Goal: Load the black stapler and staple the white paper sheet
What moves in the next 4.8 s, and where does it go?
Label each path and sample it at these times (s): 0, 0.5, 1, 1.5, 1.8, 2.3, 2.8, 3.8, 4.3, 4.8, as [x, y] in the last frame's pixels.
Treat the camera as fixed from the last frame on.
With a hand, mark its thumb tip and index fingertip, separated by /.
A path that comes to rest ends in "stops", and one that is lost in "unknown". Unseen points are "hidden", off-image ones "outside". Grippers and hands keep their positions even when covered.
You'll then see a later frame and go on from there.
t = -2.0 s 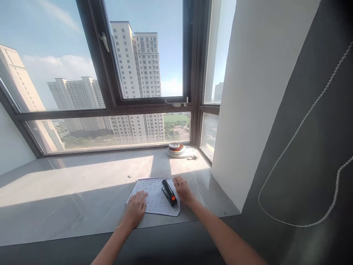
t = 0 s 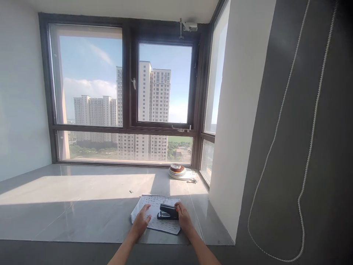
left hand: [149, 215]/[151, 206] [146, 206]/[151, 205] [148, 206]/[151, 206] [146, 205]/[149, 205] [145, 206]/[148, 206] [146, 206]/[148, 207] [146, 206]/[149, 207] [156, 219]/[153, 209] [157, 218]/[155, 213] [158, 217]/[156, 210]
right hand: [178, 204]/[175, 208] [177, 207]/[175, 210] [177, 206]/[174, 210] [177, 208]/[173, 210] [176, 207]/[172, 210] [176, 208]/[172, 209] [176, 206]/[173, 209] [173, 207]/[172, 205] [170, 212]/[170, 202] [172, 212]/[171, 201]

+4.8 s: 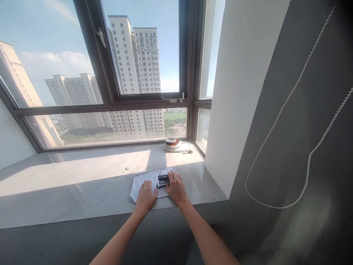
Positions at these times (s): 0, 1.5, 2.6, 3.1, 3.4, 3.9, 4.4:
small strip of staples: hidden hidden hidden hidden [144, 178] [161, 173] [176, 169]
left hand: [155, 188]/[153, 182] [156, 187]/[152, 181] [147, 177]/[152, 175] [152, 180]/[151, 179] [150, 178]/[145, 176] [163, 186]/[159, 178] [131, 171]/[131, 172]
right hand: [168, 182]/[167, 172] [170, 182]/[168, 176] [166, 182]/[161, 180] [169, 181]/[164, 173] [166, 183]/[163, 176] [159, 191]/[158, 180] [176, 175]/[175, 170]

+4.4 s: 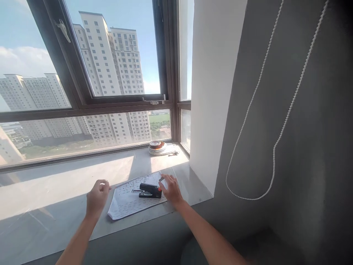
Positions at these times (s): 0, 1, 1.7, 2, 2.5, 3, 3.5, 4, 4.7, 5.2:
small strip of staples: [161, 174] [176, 170] stops
right hand: [160, 182]/[160, 176] [177, 171]/[181, 165] [151, 197]/[151, 189] [151, 196]/[152, 191] [151, 196]/[154, 190] [152, 195]/[154, 189] [152, 194]/[155, 189] [152, 194]/[155, 189] [152, 194]/[155, 189] [153, 192]/[154, 185]

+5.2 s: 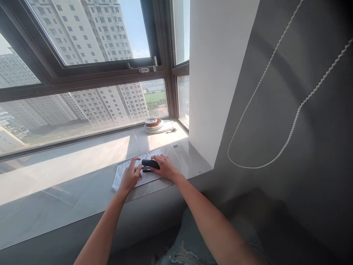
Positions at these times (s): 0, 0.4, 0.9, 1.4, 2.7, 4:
black stapler: [151, 166] [167, 154] [162, 158] [156, 163] [154, 164] [166, 156]
white paper sheet with writing: [140, 172] [135, 172] [135, 175] [130, 177] [134, 177] [134, 177]
left hand: [141, 164]/[141, 160] [132, 172]/[130, 166] [130, 175]/[131, 167] [149, 176]/[149, 165] [153, 176]/[150, 165] [152, 175]/[147, 164]
right hand: [151, 169]/[151, 162] [168, 156]/[165, 151] [163, 161]/[159, 156] [156, 165]/[150, 155] [152, 166]/[147, 159] [165, 155]/[167, 151]

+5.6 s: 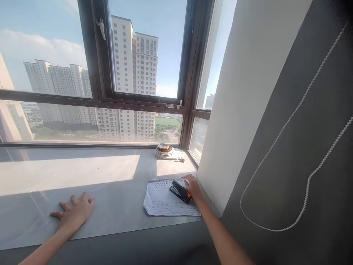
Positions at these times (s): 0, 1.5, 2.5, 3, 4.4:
black stapler: [181, 191] [189, 189] [191, 193] [191, 193] [180, 190]
white paper sheet with writing: [170, 198] [158, 206] [160, 204] [157, 203] [161, 205]
left hand: [92, 196]/[87, 194] [161, 198]/[162, 185] [174, 206]/[175, 193] [173, 206]/[174, 192] [161, 189]/[162, 184]
right hand: [186, 181]/[182, 180] [191, 189]/[190, 187] [176, 186]/[177, 193] [176, 192]/[177, 197] [167, 175]/[166, 179]

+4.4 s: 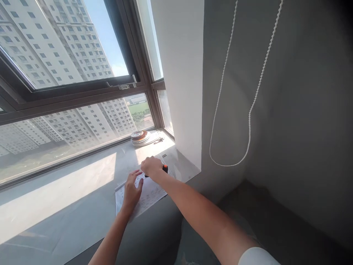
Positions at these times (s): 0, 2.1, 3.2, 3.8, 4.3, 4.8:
black stapler: [161, 169] [100, 201] [138, 179] [140, 176] stops
white paper sheet with writing: [143, 191] [71, 217] [130, 195] stops
left hand: [141, 178]/[142, 172] [44, 232]/[53, 226] [66, 221]/[64, 218] [133, 187]/[133, 178] stops
right hand: [144, 163]/[145, 166] [110, 185]/[106, 179] [144, 176]/[142, 171] [151, 177]/[145, 172] [154, 175]/[149, 165] [154, 174]/[146, 166]

